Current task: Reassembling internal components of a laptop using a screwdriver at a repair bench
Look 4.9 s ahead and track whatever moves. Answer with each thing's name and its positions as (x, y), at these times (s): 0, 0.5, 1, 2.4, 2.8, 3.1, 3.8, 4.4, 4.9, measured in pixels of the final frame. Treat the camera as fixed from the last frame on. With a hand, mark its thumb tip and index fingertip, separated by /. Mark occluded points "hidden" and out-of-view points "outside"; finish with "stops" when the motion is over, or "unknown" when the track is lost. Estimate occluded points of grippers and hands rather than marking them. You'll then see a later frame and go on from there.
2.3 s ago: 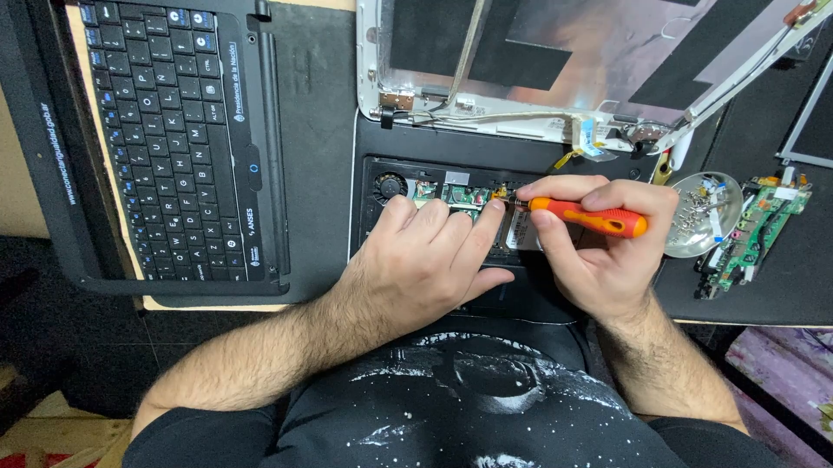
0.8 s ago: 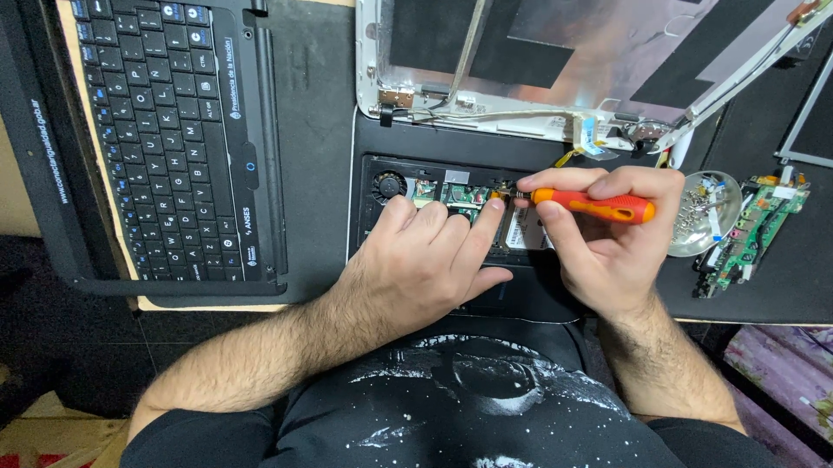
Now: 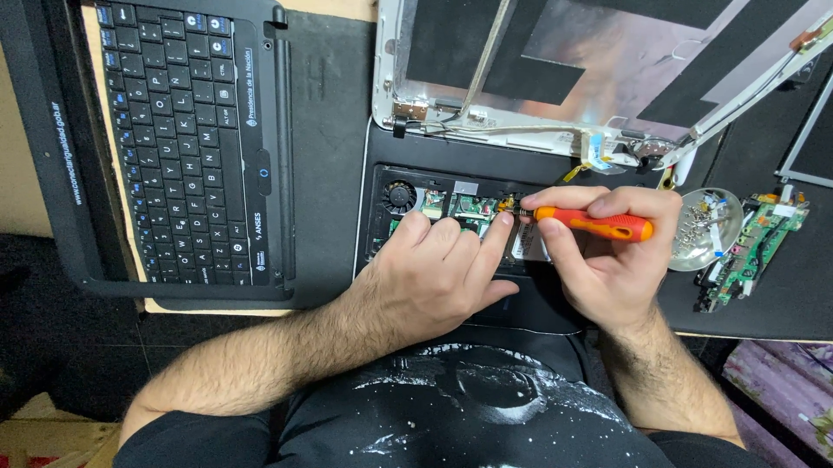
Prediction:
orange and red screwdriver: (586, 221) (589, 223) (585, 223) (596, 225) (585, 226) (586, 228) (699, 366) (797, 305) (787, 282)
left hand: (518, 286)/(503, 216) (521, 284)/(500, 212) (524, 283)/(498, 212) (518, 286)/(495, 214) (518, 285)/(496, 212) (518, 283)/(503, 214) (510, 267)/(503, 234) (548, 271)/(544, 257) (552, 273)/(545, 258)
right hand: (548, 219)/(604, 214) (551, 219)/(608, 214) (550, 221)/(605, 213) (557, 219)/(618, 219) (545, 220)/(602, 217) (549, 227)/(604, 219) (677, 365)/(673, 342) (761, 286)/outside (755, 265)/(817, 274)

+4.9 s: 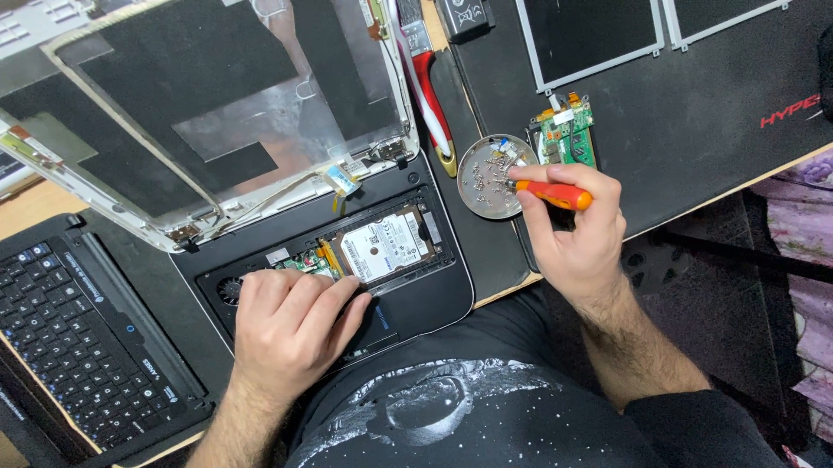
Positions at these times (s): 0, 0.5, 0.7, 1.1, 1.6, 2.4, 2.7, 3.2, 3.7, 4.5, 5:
orange and red screwdriver: (549, 192) (551, 203) (505, 222) (488, 226) (489, 236) (474, 247) (498, 231) (476, 252) (466, 254) (469, 249) (454, 261)
left hand: (368, 290)/(349, 283) (399, 291)/(381, 274) (420, 267)/(403, 244) (406, 262)/(399, 258) (412, 267)/(395, 266) (415, 267)/(394, 264) (433, 278)/(411, 266) (430, 274)/(419, 264) stops
right hand: (525, 191)/(557, 176) (527, 204)/(574, 181) (481, 229)/(520, 198) (463, 235)/(501, 207) (460, 247)/(501, 214) (452, 264)/(520, 210) (477, 246)/(543, 209) (457, 256)/(508, 248) (452, 258)/(497, 254) (454, 256)/(500, 246) (442, 264)/(479, 269)

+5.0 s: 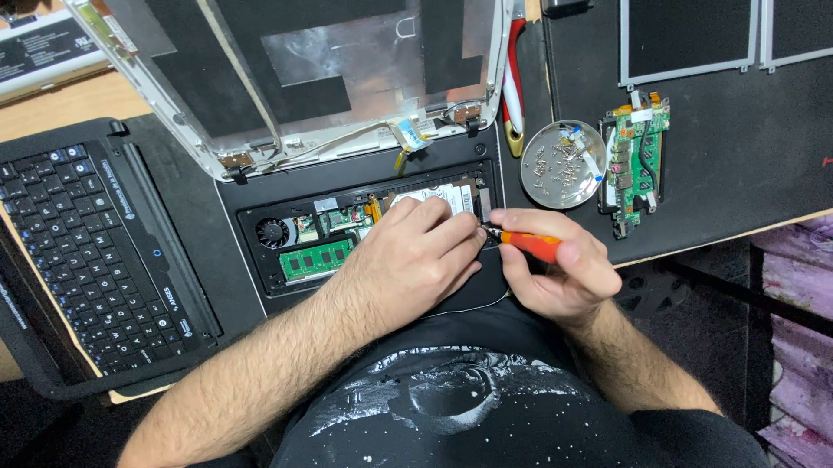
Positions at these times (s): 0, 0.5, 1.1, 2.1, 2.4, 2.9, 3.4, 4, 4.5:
orange and red screwdriver: (527, 242) (518, 241) (519, 239) (518, 245) (520, 239) (525, 246) (526, 240) (526, 243) (582, 178)
left hand: (482, 255)/(478, 235) (480, 257)/(474, 234) (476, 261)/(468, 239) (477, 265)/(473, 238) (477, 265)/(477, 236) (478, 262)/(471, 243) (478, 259)/(471, 245) (477, 259)/(475, 241) (475, 253)/(480, 212)
right hand: (504, 244)/(566, 252) (501, 243)/(545, 243) (501, 239)/(552, 247) (509, 251)/(538, 257) (509, 244)/(544, 243) (507, 246)/(537, 255) (509, 239)/(542, 242) (503, 238)/(538, 253) (555, 176)/(618, 177)

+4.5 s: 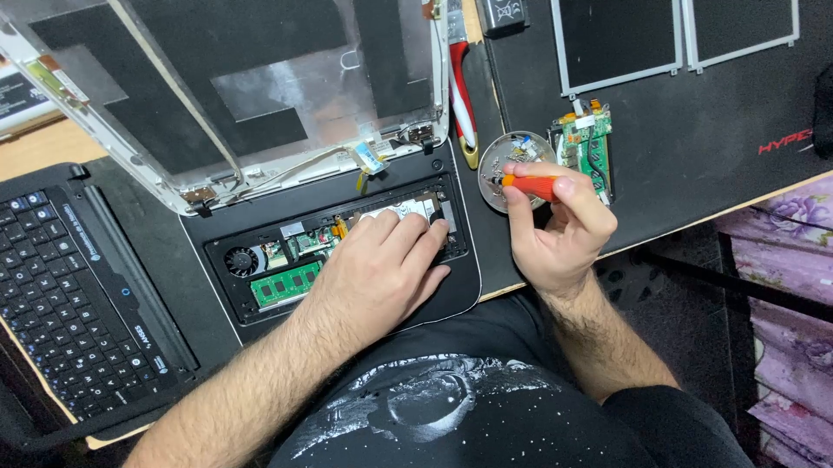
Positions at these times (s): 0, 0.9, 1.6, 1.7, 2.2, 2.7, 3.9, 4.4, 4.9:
orange and red screwdriver: (531, 186) (534, 198) (518, 207) (517, 202) (478, 192) (476, 192) (454, 193) stops
left hand: (443, 264)/(443, 224) (449, 237)/(440, 220) (447, 237)/(431, 219) (443, 234)/(426, 217) (428, 227)/(426, 208) (428, 228)/(426, 209) (427, 232)/(427, 207) stops
right hand: (508, 185)/(561, 182) (511, 206)/(582, 179) (496, 216)/(571, 188) (494, 209)/(570, 189) (458, 198)/(515, 187) (458, 195)/(509, 188) (438, 200)/(453, 190) (441, 197)/(464, 182) (444, 188)/(465, 176)

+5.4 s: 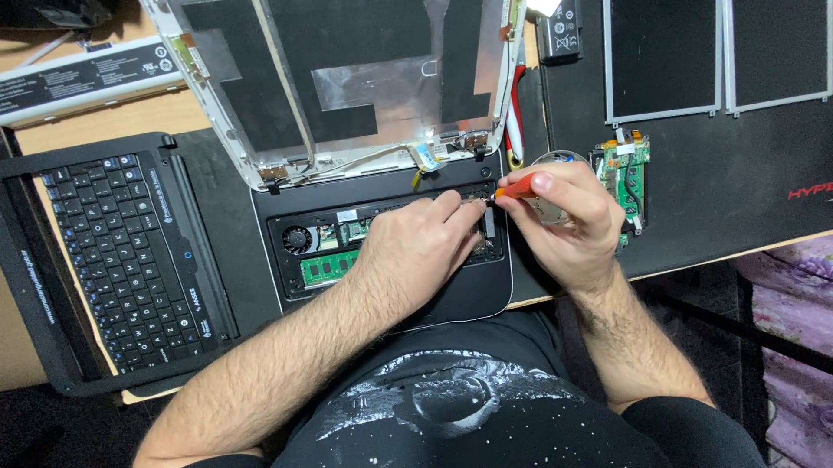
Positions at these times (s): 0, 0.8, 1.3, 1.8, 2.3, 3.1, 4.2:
right hand: (499, 194)/(532, 177) (502, 197)/(539, 187) (494, 197)/(523, 180) (499, 202)/(533, 192) (496, 202)/(519, 196) (500, 197)/(539, 192) (498, 198)/(526, 188)

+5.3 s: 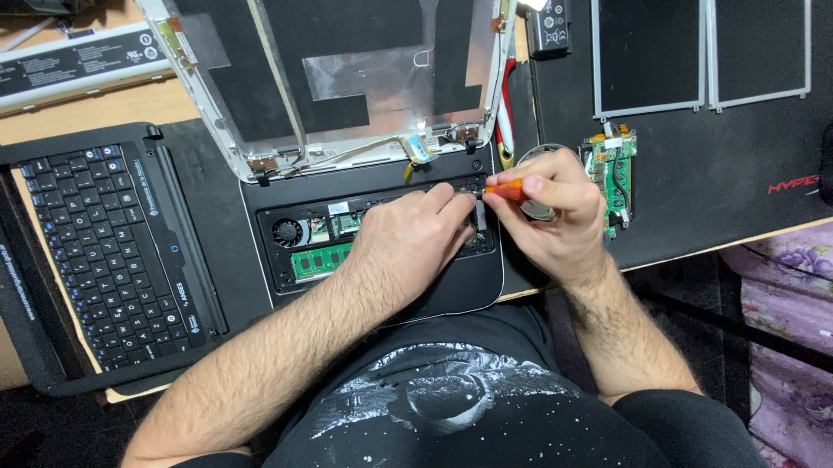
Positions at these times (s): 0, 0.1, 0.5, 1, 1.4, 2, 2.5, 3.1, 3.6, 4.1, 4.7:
orange and red screwdriver: (508, 190) (510, 187) (532, 183) (566, 227) (644, 202) (603, 188) (610, 191) (484, 194) (480, 201) (475, 211) (457, 234)
left hand: (459, 227)/(462, 206) (450, 235)/(463, 206) (320, 240)/(315, 246) (341, 271)/(322, 277) (346, 265)/(329, 278) (346, 264)/(330, 278) (371, 260)/(349, 271) (424, 242)/(408, 230) (423, 242)/(408, 238) (411, 232)/(407, 238) (411, 233)/(406, 239)
right hand: (493, 190)/(529, 179) (494, 187)/(533, 175) (503, 179)/(516, 177) (558, 227)/(610, 207) (618, 206)/(700, 191) (579, 193)/(638, 183) (583, 193)/(661, 183) (470, 210)/(525, 155) (465, 218)/(521, 173) (459, 230)/(521, 191) (439, 246)/(497, 224)

